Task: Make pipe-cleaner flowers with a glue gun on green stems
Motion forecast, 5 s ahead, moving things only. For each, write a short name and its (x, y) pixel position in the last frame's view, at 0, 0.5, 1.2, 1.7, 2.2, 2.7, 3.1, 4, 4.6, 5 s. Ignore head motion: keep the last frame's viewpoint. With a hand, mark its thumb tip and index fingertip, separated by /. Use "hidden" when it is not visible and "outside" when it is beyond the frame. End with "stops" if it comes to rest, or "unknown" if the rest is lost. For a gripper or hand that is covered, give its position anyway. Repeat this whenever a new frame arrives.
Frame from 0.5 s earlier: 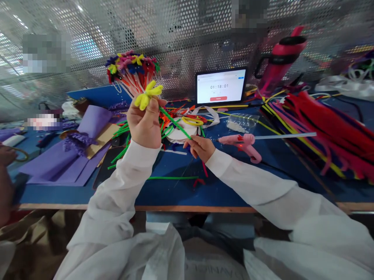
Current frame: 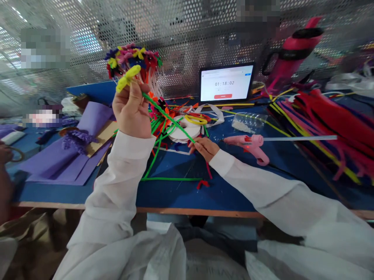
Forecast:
yellow pipe-cleaner flower with green stem: (129, 79) (164, 98) (140, 85) (91, 67) (102, 70) (155, 95) (161, 96) (144, 99) (139, 99) (146, 109)
left hand: (135, 83)/(137, 82) (171, 98)/(172, 104) (148, 85)/(149, 91) (100, 75)/(104, 73) (106, 76)/(110, 76) (163, 97)/(160, 98) (167, 99)/(167, 98) unknown
right hand: (195, 142)/(190, 147) (177, 117)/(169, 117) (178, 120)/(175, 128) (184, 127)/(182, 134) (185, 127)/(183, 135) (163, 135)/(164, 128) (173, 131)/(180, 136) (213, 163)/(214, 163) (214, 166)/(220, 167) (216, 164)/(215, 165)

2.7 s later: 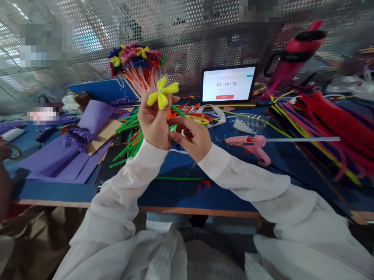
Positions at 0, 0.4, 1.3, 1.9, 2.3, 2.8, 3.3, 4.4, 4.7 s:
yellow pipe-cleaner flower with green stem: (162, 93) (167, 95) (147, 97) (142, 98) (149, 108) stops
green pipe cleaner: (175, 178) (175, 178) (175, 178) (175, 178) (175, 178) (175, 178) (190, 172) (167, 158) (162, 161)
right hand: (168, 134)/(167, 126) (178, 129)/(184, 135) (216, 162)/(216, 162) (216, 166)/(222, 167) (218, 164)/(216, 165) (225, 167)/(225, 170) (219, 164)/(224, 168) (218, 168)/(223, 171) (218, 168)/(222, 171)

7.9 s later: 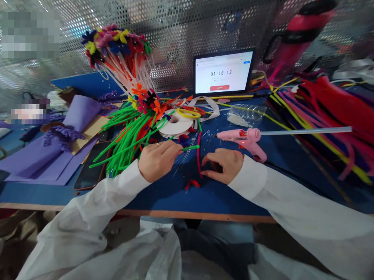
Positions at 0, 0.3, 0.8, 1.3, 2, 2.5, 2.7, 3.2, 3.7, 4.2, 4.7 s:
green pipe cleaner: (183, 149) (164, 131) (183, 164) (148, 163) (148, 163) (178, 157) stops
small bent red pipe-cleaner piece: (192, 184) (192, 184) (192, 184) (192, 178) (183, 164) (189, 162) stops
pink hot glue gun: (245, 138) (245, 138) (245, 138) (245, 138) (245, 138) (242, 145) (240, 148) (234, 158) (231, 164) (229, 165) (233, 164)
short magenta pipe cleaner: (198, 154) (191, 149) (194, 147) stops
left hand: (180, 152)/(182, 150) (160, 135)/(162, 134) (182, 164)/(183, 163) (191, 172)/(191, 165) (185, 166)/(187, 164) (177, 162)/(188, 156) (177, 160)/(180, 157) (177, 158)/(181, 156) (177, 160)/(179, 159) stops
right hand: (201, 173)/(203, 166) (192, 176)/(187, 161) (195, 186)/(202, 179) (197, 179)/(196, 174) (246, 186)/(248, 183) unknown

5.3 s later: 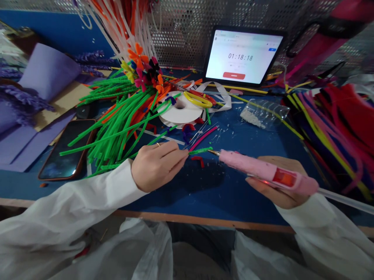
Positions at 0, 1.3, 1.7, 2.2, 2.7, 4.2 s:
green pipe cleaner: (192, 152) (190, 151) (189, 149) (183, 150) (175, 149) (190, 170)
small bent red pipe-cleaner piece: (199, 160) (199, 160) (199, 160) (199, 160) (194, 159) (207, 170)
pink hot glue gun: (275, 174) (284, 166) (274, 151) (267, 140) stops
left hand: (185, 155)/(187, 155) (185, 153)/(186, 154) (182, 152)/(184, 151) (178, 151)/(179, 151) (171, 150)/(173, 150) (184, 171)/(182, 175)
right hand: (250, 176)/(256, 180) (257, 167)/(257, 166) unknown

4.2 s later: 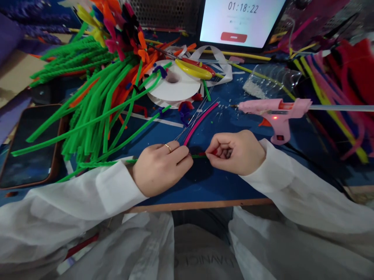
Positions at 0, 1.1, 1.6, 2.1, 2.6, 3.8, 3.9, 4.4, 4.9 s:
green pipe cleaner: (195, 156) (203, 156) (202, 158) (204, 158) (204, 159) (204, 159) (204, 160) (203, 160) (114, 163)
left hand: (187, 157)/(185, 161) (188, 159)/(200, 153) (190, 159)/(200, 153) (190, 160)/(203, 153) (190, 160)/(203, 154) (190, 161)/(202, 156) (191, 161)/(202, 155) (190, 160)/(204, 152) (191, 160)/(204, 155)
right hand: (210, 156)/(210, 157) (211, 160)/(209, 149) (214, 155)/(212, 158) (214, 155)/(214, 157) (215, 156)/(214, 158) (214, 158)/(211, 156) (214, 158)/(211, 158) stops

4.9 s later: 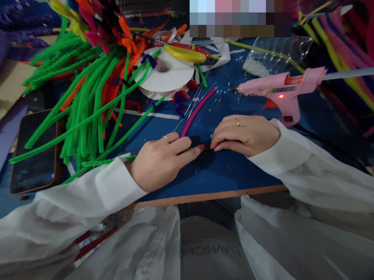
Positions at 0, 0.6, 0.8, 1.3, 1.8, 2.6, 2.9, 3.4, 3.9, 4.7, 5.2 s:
green pipe cleaner: (108, 162) (108, 162) (108, 162) (109, 161) (109, 161) (108, 158) (109, 158) (201, 150) (204, 150) (205, 152) (202, 152)
right hand: (216, 148)/(212, 149) (217, 148)/(213, 150) (216, 147)/(213, 149) (217, 147)/(213, 149) (217, 147)/(212, 149) (218, 146)/(212, 148) (217, 147)/(212, 149) (215, 143)/(211, 145) (217, 143)/(212, 148) (215, 143)/(209, 148) (215, 143)/(209, 142)

